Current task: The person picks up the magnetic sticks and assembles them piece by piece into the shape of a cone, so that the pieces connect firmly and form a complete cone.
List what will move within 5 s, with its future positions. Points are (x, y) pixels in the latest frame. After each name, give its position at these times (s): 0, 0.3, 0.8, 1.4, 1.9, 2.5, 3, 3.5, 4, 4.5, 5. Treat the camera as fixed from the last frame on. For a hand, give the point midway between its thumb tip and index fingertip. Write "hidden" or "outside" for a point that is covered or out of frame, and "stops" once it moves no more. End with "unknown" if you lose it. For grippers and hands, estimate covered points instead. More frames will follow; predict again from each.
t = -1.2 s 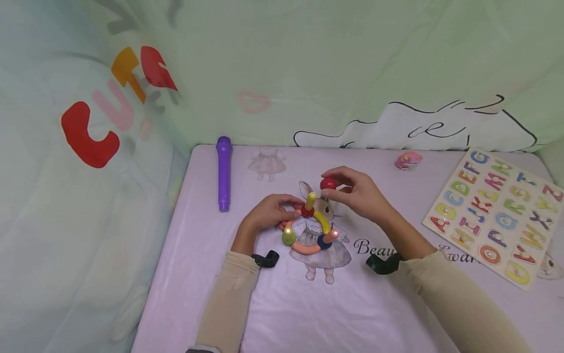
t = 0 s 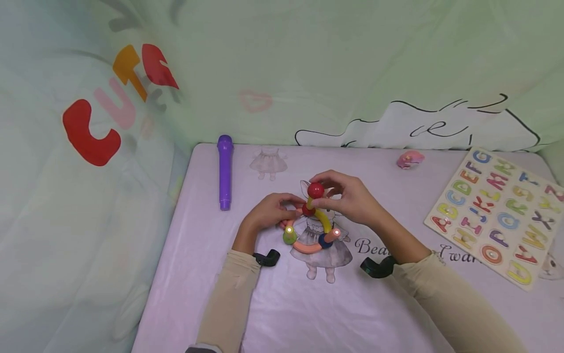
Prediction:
left hand: (316, 209) (314, 200) (322, 201) (326, 204) (327, 206) (325, 214) stops
right hand: (324, 194) (324, 195) (324, 197) (343, 226) (341, 239) (347, 221) (343, 209) (343, 210) (339, 210) stops

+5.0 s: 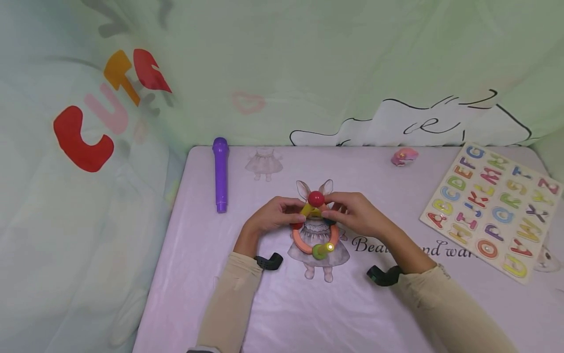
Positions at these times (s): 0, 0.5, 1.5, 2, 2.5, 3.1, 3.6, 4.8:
magnetic stick and ball assembly: (315, 230) (315, 230) (315, 231) (315, 233) (315, 233) (316, 234) (317, 235) (329, 218)
red magnetic ball: (316, 199) (316, 199) (316, 202) (319, 211) (320, 215) (320, 220) (320, 220) (335, 201)
left hand: (320, 215) (320, 215) (321, 217) (320, 221) (321, 223) (322, 225) (321, 225) (332, 214)
right hand: (332, 210) (348, 229) (335, 245) (334, 242) (335, 242) (337, 245) (343, 233) (353, 219)

